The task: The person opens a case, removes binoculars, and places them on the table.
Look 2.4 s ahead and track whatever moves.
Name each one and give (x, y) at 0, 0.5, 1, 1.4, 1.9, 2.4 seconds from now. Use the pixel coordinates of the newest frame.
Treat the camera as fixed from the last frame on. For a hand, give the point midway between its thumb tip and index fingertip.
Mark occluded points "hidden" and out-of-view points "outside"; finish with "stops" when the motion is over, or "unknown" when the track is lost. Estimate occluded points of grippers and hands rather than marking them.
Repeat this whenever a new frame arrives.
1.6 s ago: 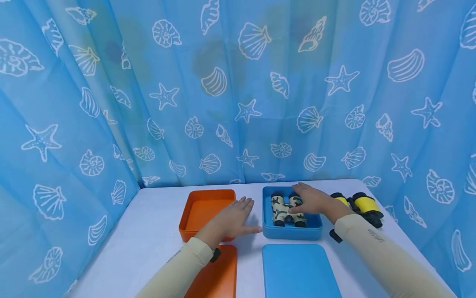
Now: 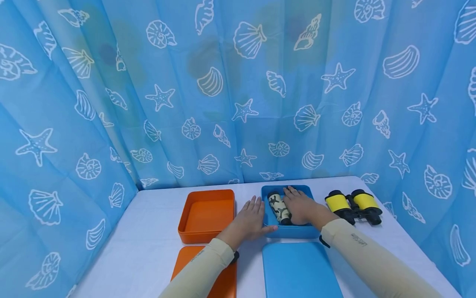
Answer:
camouflage binoculars: (287, 207) (295, 203) (312, 204) (328, 211) (344, 223) (364, 238)
right hand: (288, 204) (298, 199) (311, 200) (327, 207) (343, 219) (361, 236)

